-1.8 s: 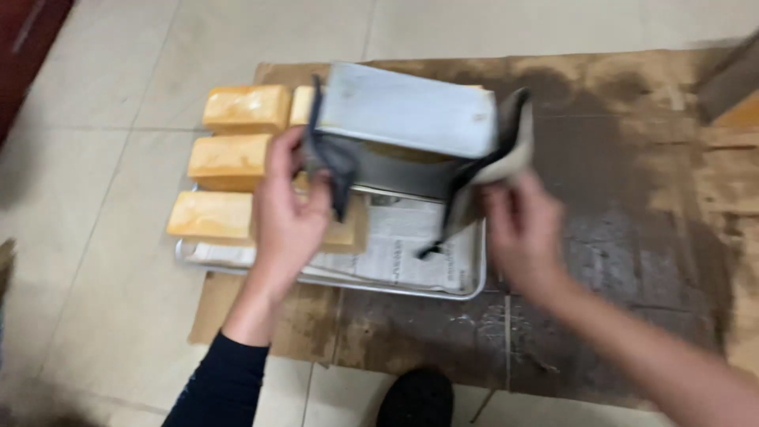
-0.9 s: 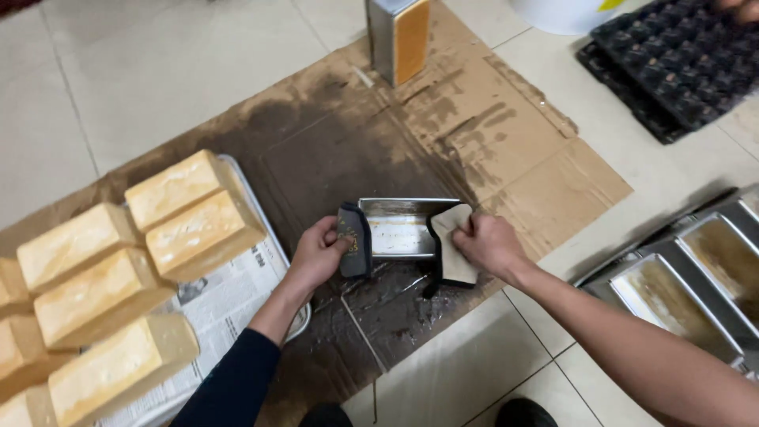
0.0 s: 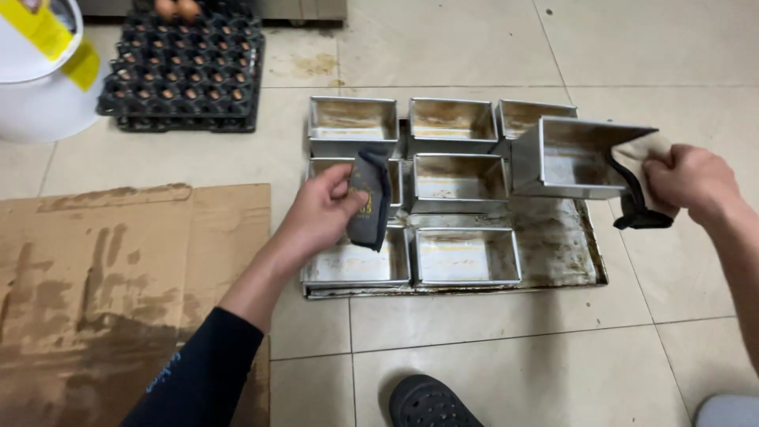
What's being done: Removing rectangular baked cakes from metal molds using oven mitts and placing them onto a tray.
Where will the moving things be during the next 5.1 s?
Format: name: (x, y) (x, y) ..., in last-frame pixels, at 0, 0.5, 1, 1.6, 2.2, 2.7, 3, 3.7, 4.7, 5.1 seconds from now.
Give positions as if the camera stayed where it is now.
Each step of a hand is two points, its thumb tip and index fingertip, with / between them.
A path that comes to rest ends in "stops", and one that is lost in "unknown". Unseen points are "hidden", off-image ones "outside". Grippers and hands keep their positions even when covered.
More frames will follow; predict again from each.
rectangular metal loaf mold: (581, 158) (545, 181) (558, 200) hidden hidden hidden hidden hidden hidden hidden
rectangular metal loaf mold: outside outside outside outside outside outside (75, 423) outside outside (120, 415)
dark gray pot holder with yellow print: (370, 199) (371, 193) (279, 224) outside outside outside outside outside outside outside
beige pot holder with black trim: (643, 180) (595, 191) (439, 141) outside outside outside (5, 413) outside (83, 418) outside
left hand: (365, 194)/(369, 173) (368, 188)/(370, 171) (273, 220)/(275, 199) outside outside outside outside outside outside outside
right hand: (647, 164)/(663, 168) (600, 176)/(613, 178) (448, 121)/(454, 130) outside outside outside outside/(6, 391) outside outside/(80, 417) outside

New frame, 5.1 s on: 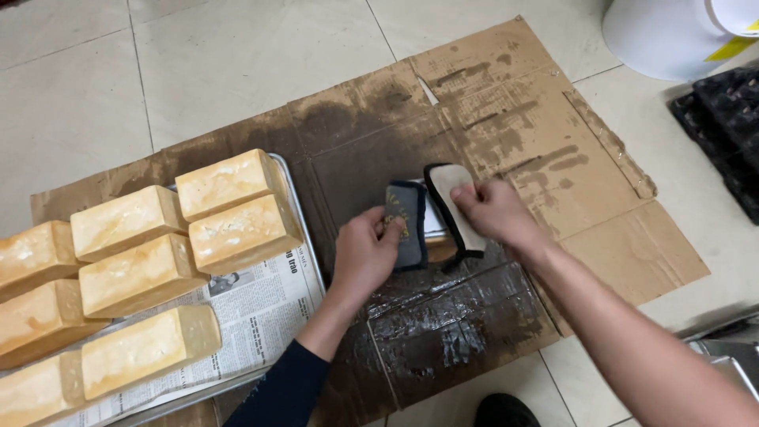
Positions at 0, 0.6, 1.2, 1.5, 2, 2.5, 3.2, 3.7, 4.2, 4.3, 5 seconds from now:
rectangular metal loaf mold: (434, 222) (436, 216) (433, 205) (431, 224) (318, 266) (213, 314) (202, 316) (372, 234) (417, 243) (423, 245) outside
golden rectangular cake: (439, 249) (439, 249) (436, 255) (435, 257) (352, 297) hidden hidden (248, 303) (248, 303) (248, 303) hidden
dark gray pot holder with yellow print: (406, 225) (380, 212) (388, 211) (376, 229) (271, 301) (159, 364) (136, 371) (288, 270) (366, 256) (373, 254) outside
beige pot holder with black trim: (454, 210) (489, 216) (474, 201) (484, 213) (371, 256) (277, 319) (276, 320) (431, 201) (472, 246) (474, 251) outside
left hand: (399, 221)/(395, 219) (376, 209)/(375, 207) (384, 201)/(380, 208) (378, 223)/(372, 231) (264, 309)/(258, 285) (163, 379)/(142, 361) (140, 382)/(120, 371) (278, 272)/(274, 255) (360, 251)/(357, 240) (368, 250)/(366, 239) outside
right hand: (456, 192)/(465, 211) (489, 200)/(494, 211) (477, 185)/(486, 196) (477, 201)/(481, 213) (370, 252)/(392, 259) (286, 335)/(278, 323) (287, 341)/(271, 325) (440, 159)/(438, 169) (470, 239)/(476, 252) (472, 241)/(489, 241) outside

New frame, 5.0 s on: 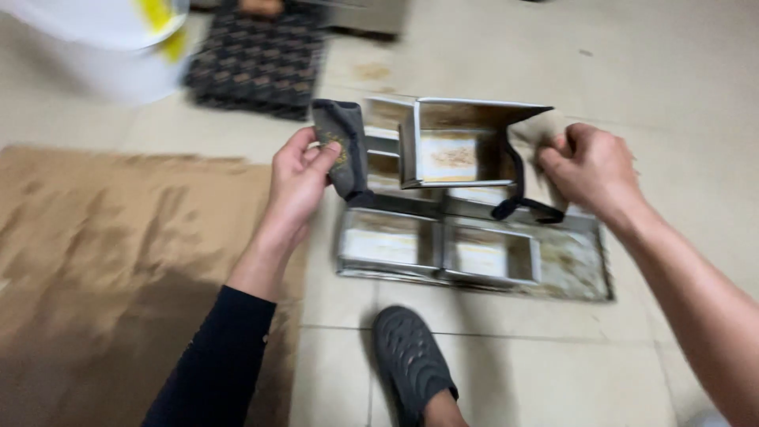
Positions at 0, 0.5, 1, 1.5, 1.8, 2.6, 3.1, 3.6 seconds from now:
rectangular metal loaf mold: (567, 211) (567, 211) (567, 211) (567, 211) (620, 175) (597, 167) (615, 155) (664, 76)
rectangular metal loaf mold: (465, 144) (605, 249) (596, 251) (596, 251) (656, 230) (647, 220) (674, 211) (733, 143)
dark gray pot holder with yellow print: (343, 148) (372, 149) (343, 218) (382, 206) (403, 216) (412, 222) (406, 214) (396, 124)
beige pot holder with black trim: (536, 164) (661, 266) (678, 266) (648, 315) (626, 310) (594, 269) (602, 266) (630, 201)
greasy baking tray with empty loaf molds: (474, 213) (474, 213) (474, 213) (474, 213) (524, 207) (508, 207) (517, 198) (537, 120)
left hand: (335, 145)/(336, 131) (370, 150)/(365, 141) (349, 216)/(348, 222) (378, 202)/(372, 204) (409, 218)/(397, 213) (420, 227)/(419, 224) (412, 222)/(413, 213) (398, 132)/(400, 119)
right hand: (545, 151)/(564, 159) (668, 257)/(680, 257) (694, 259)/(699, 276) (668, 304)/(667, 322) (637, 301)/(631, 315) (595, 263)/(582, 259) (603, 259)/(593, 253) (636, 196)/(626, 188)

